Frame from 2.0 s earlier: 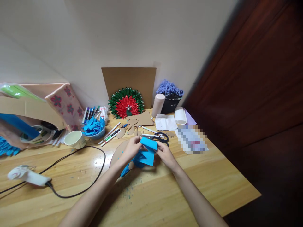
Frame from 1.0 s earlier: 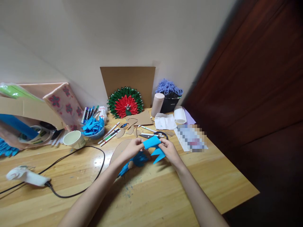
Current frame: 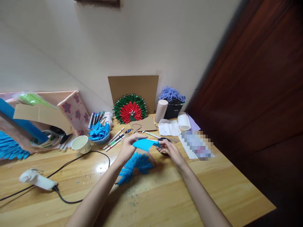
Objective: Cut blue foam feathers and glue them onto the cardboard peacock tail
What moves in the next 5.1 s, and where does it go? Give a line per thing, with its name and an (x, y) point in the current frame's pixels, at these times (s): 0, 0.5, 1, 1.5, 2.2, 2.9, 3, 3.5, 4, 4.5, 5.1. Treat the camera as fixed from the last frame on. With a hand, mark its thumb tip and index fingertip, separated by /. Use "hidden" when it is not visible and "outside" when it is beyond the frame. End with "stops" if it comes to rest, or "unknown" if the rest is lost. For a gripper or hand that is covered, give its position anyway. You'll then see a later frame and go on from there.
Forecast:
blue foam sheet: (144, 145) (109, 173) (110, 190) (120, 175) (120, 179) (117, 182) (118, 179) (121, 175) (123, 171) (119, 174) (119, 174)
cardboard peacock tail with blue feathers: (135, 163) (133, 165) (134, 165) (138, 127) (138, 131) stops
white marker with red tip: (114, 144) (114, 144) (114, 144) (114, 144) (120, 143) (161, 160) (148, 185) (140, 177) (146, 169) (135, 158) (137, 159)
left hand: (144, 141)/(147, 140) (118, 160)/(120, 162) (113, 174)/(116, 173) (120, 163)/(123, 161) (113, 154)/(112, 156) (110, 196)/(113, 202) (117, 195)/(119, 198) (119, 191)/(121, 191) (133, 179)/(134, 176) (130, 181)/(133, 180) (127, 182)/(130, 179)
right hand: (166, 141)/(158, 145) (149, 162)/(148, 151) (144, 155)/(145, 154) (148, 123)/(148, 124) (131, 184)/(121, 181) (143, 157)/(142, 157) (132, 178)/(130, 178) (133, 172)/(133, 172) (138, 166)/(140, 162) (122, 159)/(123, 159) (123, 159)/(129, 163)

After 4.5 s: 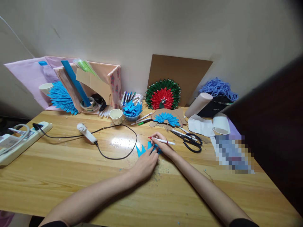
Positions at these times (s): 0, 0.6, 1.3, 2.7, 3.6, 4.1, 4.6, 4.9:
right hand: (152, 138)/(151, 138) (152, 138)/(156, 143) (151, 140)/(155, 144) (153, 138)/(157, 143) (156, 141)/(159, 144) (151, 142)/(156, 148) stops

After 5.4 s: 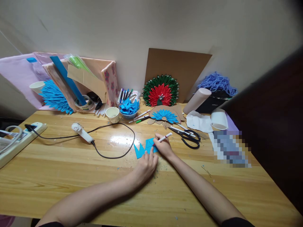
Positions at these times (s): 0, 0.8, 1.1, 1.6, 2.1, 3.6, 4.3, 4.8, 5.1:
blue foam sheet: (146, 148) (146, 148) (146, 148) (155, 147) (161, 148) (154, 146) (164, 146) (187, 121) (191, 127)
white marker with red tip: (163, 139) (159, 143) (162, 141) (171, 138) (174, 145) (136, 123) stops
black scissors: (187, 137) (187, 137) (187, 137) (187, 137) (187, 137) (190, 134) (202, 139) (197, 139) (203, 138)
left hand: (153, 160)/(153, 156) (153, 159)/(152, 157) (153, 160)/(153, 156) (150, 146)/(149, 147) (158, 143)/(156, 144) (155, 145)/(151, 137) (166, 142)/(160, 142) (183, 118)/(177, 128) (193, 130)/(186, 131)
right hand: (155, 139)/(159, 143) (148, 143)/(153, 148) (152, 141)/(156, 145) (157, 133)/(159, 137) (167, 142)/(163, 142) (194, 140)/(190, 134) (198, 135)/(194, 138) (190, 135)/(188, 137) (193, 134)/(195, 135)

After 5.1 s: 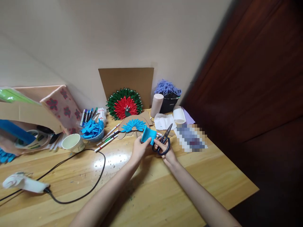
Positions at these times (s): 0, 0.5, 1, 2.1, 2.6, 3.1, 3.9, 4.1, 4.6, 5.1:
blue foam sheet: (149, 136) (147, 140) (134, 131) (137, 133) (139, 135) (141, 135) (143, 135) (141, 135) (143, 138) (140, 137)
black scissors: (164, 141) (162, 139) (148, 156) (149, 155) (150, 155) (150, 155) (152, 154) (152, 155) (151, 156) (150, 157)
left hand: (153, 137)/(150, 139) (153, 144)/(150, 141) (141, 131)/(139, 130) (145, 134)/(142, 132) (144, 134)/(142, 133) (145, 134)/(143, 133) (143, 135)/(137, 131) (142, 135)/(136, 132) (140, 136)/(137, 131) (137, 130)/(134, 136)
right hand: (155, 140)/(159, 140) (156, 139)/(158, 142) (153, 151)/(142, 161) (147, 153)/(145, 159) (150, 151)/(145, 160) (148, 152)/(145, 159) (153, 149)/(147, 159) (153, 151)/(147, 160) (153, 152)/(147, 161) (151, 154)/(146, 163)

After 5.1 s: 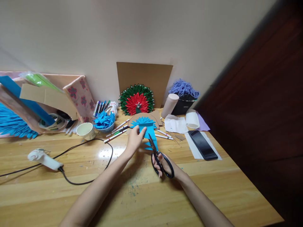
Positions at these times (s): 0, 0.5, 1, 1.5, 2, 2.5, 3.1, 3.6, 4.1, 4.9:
blue foam sheet: (150, 135) (150, 136) (148, 134) (150, 136) (149, 133) (151, 137) (145, 144) (154, 136) (154, 137) (156, 141)
black scissors: (158, 157) (157, 158) (157, 158) (156, 158) (157, 158) (156, 157) (154, 165) (157, 157) stops
left hand: (148, 128)/(144, 133) (147, 129)/(143, 136) (145, 128)/(142, 135) (147, 130)/(143, 137) (144, 128)/(141, 135) (148, 130)/(144, 137) (148, 137)/(142, 141) (150, 133)/(148, 142) (148, 137)/(147, 143) (150, 138)/(148, 145)
right hand: (160, 154)/(152, 162) (159, 153)/(151, 163) (156, 155)/(151, 162) (156, 154)/(151, 162) (154, 153)/(151, 162) (159, 153)/(151, 163) (155, 161)/(152, 173) (159, 151)/(152, 162) (160, 153)/(153, 164) (161, 153)/(153, 162)

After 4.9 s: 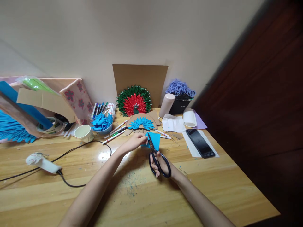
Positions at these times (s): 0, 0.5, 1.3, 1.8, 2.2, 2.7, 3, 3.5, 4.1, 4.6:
black scissors: (156, 156) (155, 157) (167, 143) (157, 147) stops
small blue foam cutout: hidden hidden (146, 134) (154, 142) (159, 146) (159, 146) (158, 146) (156, 144) (155, 147) (156, 147)
left hand: (147, 138)/(146, 145) (148, 138)/(146, 145) (148, 134)/(148, 139) (157, 144)/(154, 148) (162, 148)/(161, 151) (161, 148)/(160, 151) (161, 149)/(159, 150) (159, 147)/(157, 148) (158, 148)/(155, 153) (158, 147)/(156, 153)
right hand: (158, 152)/(151, 162) (158, 151)/(150, 161) (163, 142)/(166, 142) (158, 149)/(158, 144) (188, 137)/(192, 132) (193, 139)/(203, 136) (192, 139)/(202, 136) (194, 140)/(203, 136) (160, 147)/(157, 145) (160, 147)/(158, 147)

